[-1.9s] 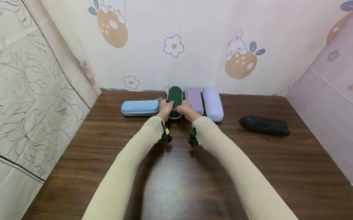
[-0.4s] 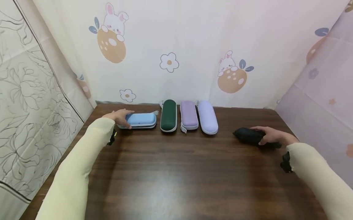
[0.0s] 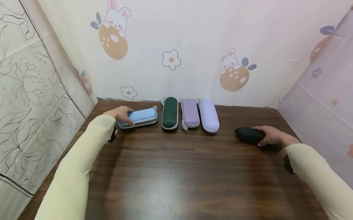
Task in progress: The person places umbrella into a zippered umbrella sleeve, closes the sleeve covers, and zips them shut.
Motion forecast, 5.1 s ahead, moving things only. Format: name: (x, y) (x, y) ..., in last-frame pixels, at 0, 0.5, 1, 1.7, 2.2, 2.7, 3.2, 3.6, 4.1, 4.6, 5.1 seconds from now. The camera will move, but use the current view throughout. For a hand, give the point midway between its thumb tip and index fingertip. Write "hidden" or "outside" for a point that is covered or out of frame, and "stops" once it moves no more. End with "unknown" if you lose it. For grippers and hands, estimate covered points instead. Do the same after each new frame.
light blue zippered umbrella case: (138, 117) (134, 124) (151, 134) (185, 150) (189, 152) (189, 151) (189, 150) (188, 150) (189, 149) (191, 149) (194, 150)
black folded umbrella: (259, 138) (259, 140) (260, 140) (237, 148) (207, 149) (199, 151) (198, 152) (197, 152) (197, 152) (200, 155) hidden
left hand: (138, 118) (134, 125) (150, 134) (185, 151) (193, 153) (192, 151) (192, 150) (191, 150) (193, 149) (198, 150) (198, 149)
right hand: (262, 138) (262, 138) (263, 135) (238, 144) (208, 147) (199, 147) (199, 141) (198, 143) (199, 142) (205, 145) (203, 149)

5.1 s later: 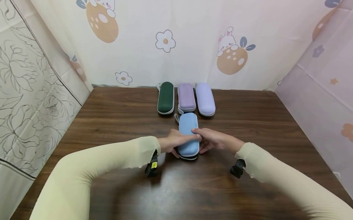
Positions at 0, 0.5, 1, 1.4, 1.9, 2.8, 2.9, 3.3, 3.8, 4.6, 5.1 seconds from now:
light blue zippered umbrella case: (189, 136) (188, 137) (188, 137) (191, 136) (183, 127) (177, 118) (177, 119) (173, 120) (173, 126) (182, 147) (185, 159)
left hand: (193, 135) (192, 138) (191, 138) (192, 132) (187, 124) (180, 118) (180, 118) (174, 118) (173, 122) (188, 136) (195, 146)
right hand: (198, 134) (201, 134) (200, 134) (201, 129) (200, 125) (195, 132) (194, 132) (203, 133) (207, 131) (202, 125) (193, 126)

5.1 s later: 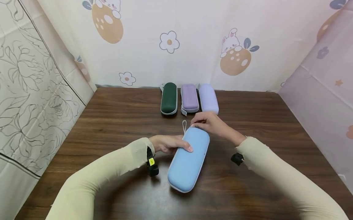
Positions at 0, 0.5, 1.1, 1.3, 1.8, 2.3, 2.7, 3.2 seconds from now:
light blue zippered umbrella case: (189, 159) (187, 162) (183, 144) (182, 145) (166, 127) (149, 100) (145, 90) (147, 97)
left hand: (199, 147) (198, 152) (189, 138) (186, 139) (165, 124) (147, 97) (144, 88) (147, 95)
right hand: (197, 126) (191, 131) (196, 135) (194, 141) (178, 126) (162, 99) (157, 92) (157, 99)

